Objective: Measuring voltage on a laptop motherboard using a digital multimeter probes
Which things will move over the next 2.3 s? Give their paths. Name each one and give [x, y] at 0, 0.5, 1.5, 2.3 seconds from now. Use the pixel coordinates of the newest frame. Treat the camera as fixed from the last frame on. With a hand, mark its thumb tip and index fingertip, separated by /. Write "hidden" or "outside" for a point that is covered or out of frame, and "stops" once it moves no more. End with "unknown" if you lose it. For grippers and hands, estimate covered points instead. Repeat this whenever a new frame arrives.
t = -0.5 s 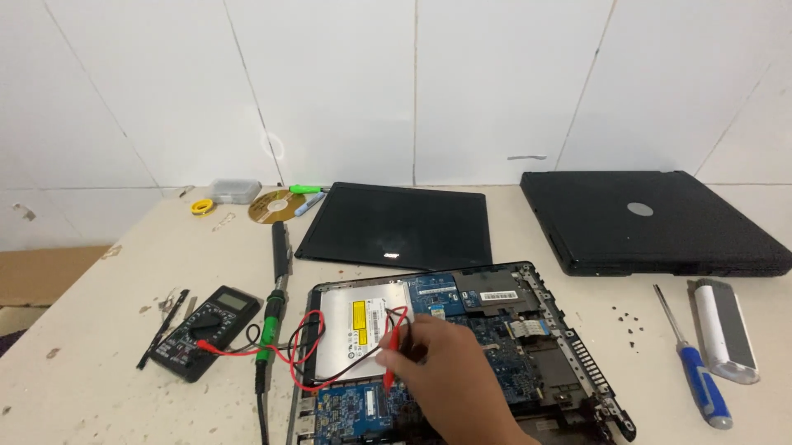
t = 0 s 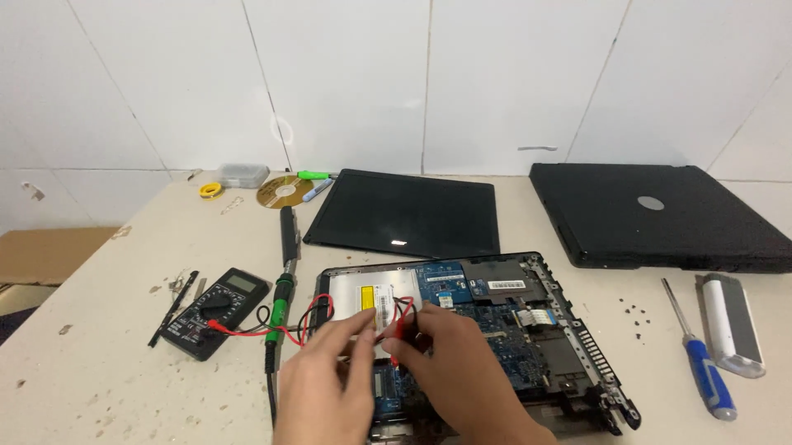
red multimeter probe: [397, 340] [375, 354] [385, 357] [388, 356]
left hand: [367, 333]/[376, 310] [370, 344]/[369, 333] [375, 345]/[373, 337] [379, 345]/[378, 334]
right hand: [388, 341]/[393, 351] [395, 357]/[395, 356] [409, 317]/[404, 346] [405, 319]/[402, 348]

